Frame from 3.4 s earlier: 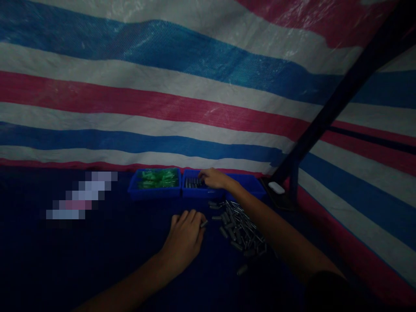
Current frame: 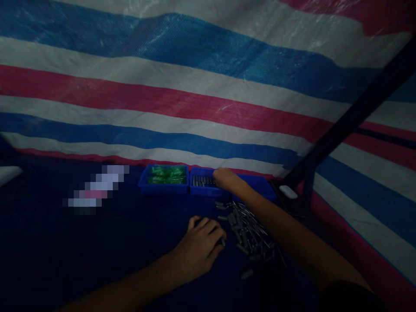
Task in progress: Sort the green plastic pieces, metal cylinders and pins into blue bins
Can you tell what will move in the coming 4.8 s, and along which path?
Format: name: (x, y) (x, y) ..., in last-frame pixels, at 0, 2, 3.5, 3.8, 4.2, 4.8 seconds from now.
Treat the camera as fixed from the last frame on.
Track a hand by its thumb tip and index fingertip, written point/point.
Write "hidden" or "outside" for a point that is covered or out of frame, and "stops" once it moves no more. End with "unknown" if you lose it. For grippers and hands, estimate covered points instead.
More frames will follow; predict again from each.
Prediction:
metal cylinder: (222, 243) (221, 233) (213, 221) (215, 226) hidden hidden
left hand: (221, 247)/(227, 242) (218, 227)/(211, 241) (211, 214)/(209, 231) (210, 214)/(208, 235) (218, 235)/(215, 243) (218, 238)/(215, 244)

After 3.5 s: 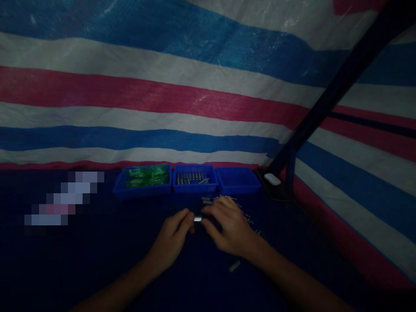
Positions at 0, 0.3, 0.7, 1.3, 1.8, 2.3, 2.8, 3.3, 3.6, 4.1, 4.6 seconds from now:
metal cylinder: (209, 213) (209, 213) (209, 213) (209, 213) (209, 213) (209, 213) (209, 217) (214, 183) hidden hidden hidden
left hand: (195, 213)/(194, 230) (194, 213)/(194, 235) (204, 233)/(202, 241) (204, 235)/(202, 241) (205, 236)/(202, 243) (208, 225)/(210, 214) (205, 211)/(205, 218) (208, 211)/(208, 222) (210, 215)/(208, 223) (210, 216)/(209, 225) (211, 221)/(210, 221)
right hand: (205, 217)/(203, 211) (203, 226)/(202, 222) (207, 174)/(208, 172) (210, 176)/(211, 175) (212, 178)/(212, 182) (226, 191)/(220, 190) (212, 224)/(210, 215) (216, 185)/(214, 184) (211, 172)/(209, 174) (213, 179)/(212, 175) (211, 170)/(213, 168)

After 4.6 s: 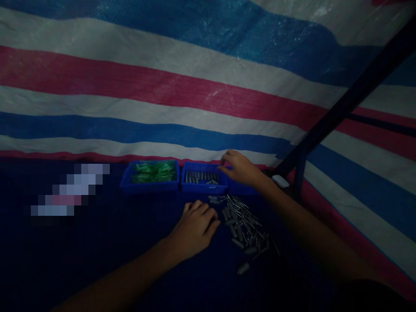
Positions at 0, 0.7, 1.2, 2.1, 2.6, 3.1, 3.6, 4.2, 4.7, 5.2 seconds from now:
metal cylinder: hidden (213, 212) (212, 180) hidden hidden hidden hidden hidden hidden hidden
metal cylinder: hidden hidden hidden hidden (206, 206) (214, 194) hidden hidden hidden hidden
left hand: (218, 222)/(216, 222) (211, 207)/(211, 216) (214, 211)/(214, 203) (210, 214)/(210, 214) (205, 200)/(206, 193) (205, 197)/(207, 196) (219, 212)/(220, 208) (220, 203)/(218, 211) (221, 205)/(219, 215) (227, 217)/(224, 218)
right hand: (219, 170)/(221, 167) (219, 220)/(214, 214) (215, 180)/(214, 181) (205, 182)/(201, 181) (215, 211)/(212, 208) (217, 196)/(217, 196) (221, 173)/(222, 167) (232, 213)/(228, 208) (238, 212)/(236, 215) (241, 202)/(242, 207)

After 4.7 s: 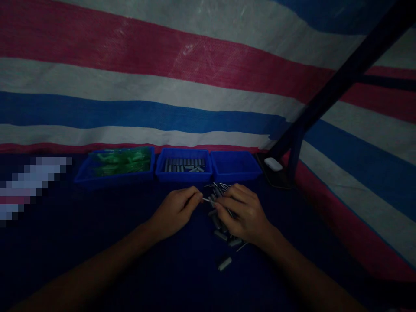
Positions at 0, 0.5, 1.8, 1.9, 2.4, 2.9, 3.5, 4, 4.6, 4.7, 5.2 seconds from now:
metal cylinder: hidden (212, 207) (215, 227) (212, 218) (202, 205) hidden hidden hidden hidden hidden hidden
metal cylinder: hidden hidden hidden hidden hidden (204, 210) (203, 196) hidden hidden hidden hidden
metal cylinder: hidden hidden hidden hidden hidden hidden hidden (210, 203) (195, 215) (195, 213) (198, 211)
left hand: (201, 196)/(199, 206) (208, 209)/(207, 209) (211, 228)/(213, 223) (208, 222)/(209, 219) (198, 195)/(196, 211) (203, 211)/(203, 211) (196, 194)/(201, 204) (205, 208)/(206, 204) (194, 214)/(200, 208) (191, 215)/(199, 213) (191, 202)/(197, 194)
right hand: (218, 204)/(217, 207) (223, 192)/(225, 196) (219, 192)/(217, 192) (215, 194)/(213, 197) (206, 212)/(201, 206) (214, 178)/(215, 162) (209, 200)/(209, 202) (227, 186)/(229, 171) (204, 215)/(202, 209) (207, 212)/(203, 207) (204, 213)/(200, 212)

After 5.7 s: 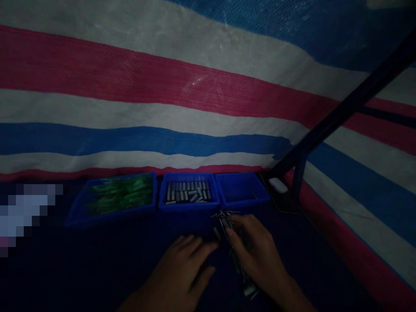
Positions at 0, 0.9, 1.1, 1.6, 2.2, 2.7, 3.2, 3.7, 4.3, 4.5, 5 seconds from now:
metal cylinder: outside outside outside (242, 306) (233, 306) (232, 307) (231, 306) (229, 305) (205, 244) (206, 244) (210, 186)
left hand: (210, 269)/(221, 248) (203, 237)/(205, 248) (202, 237)/(204, 256) (229, 311)/(231, 304) outside/(232, 304) outside/(231, 302) (228, 311)/(231, 306) outside/(232, 309) (205, 239)/(201, 235) (201, 235)/(200, 235) (208, 249)/(213, 256)
right hand: (231, 226)/(226, 219) (214, 254)/(211, 246) (216, 236)/(209, 232) (228, 222)/(224, 216) (201, 191)/(196, 186) (201, 189)/(199, 185) (197, 193)/(193, 192) (197, 192)/(196, 193) (209, 253)/(201, 247) (209, 248)/(206, 249) (214, 188)/(211, 186)

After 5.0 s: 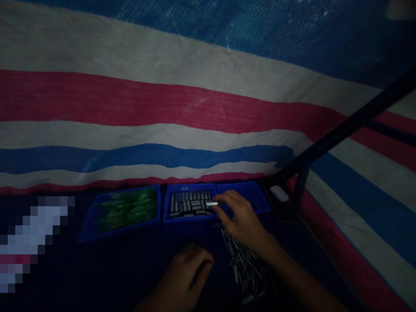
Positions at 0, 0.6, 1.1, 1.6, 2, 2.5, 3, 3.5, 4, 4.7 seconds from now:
blue bin of metal cylinders: (190, 203) (190, 203) (190, 203) (190, 203) (190, 203) (190, 203) (190, 203) (190, 208) (190, 213) (190, 214)
metal cylinder: hidden hidden hidden hidden hidden (211, 229) (204, 247) (208, 211) hidden hidden
left hand: (209, 263)/(214, 270) (208, 265)/(214, 271) (210, 268)/(214, 273) (210, 267)/(214, 274) (210, 268)/(214, 275) (197, 246)/(203, 241) (197, 251)/(199, 256) (173, 234)/(185, 227) (173, 249)/(178, 236) (166, 249)/(171, 238)
right hand: (216, 206)/(213, 203) (194, 208)/(196, 209) (196, 210)/(198, 213) (197, 212)/(198, 215) (198, 204)/(198, 207) (217, 230)/(213, 228) (208, 252)/(201, 250) (215, 212)/(207, 209) (196, 229)/(190, 234) (185, 237)/(190, 230)

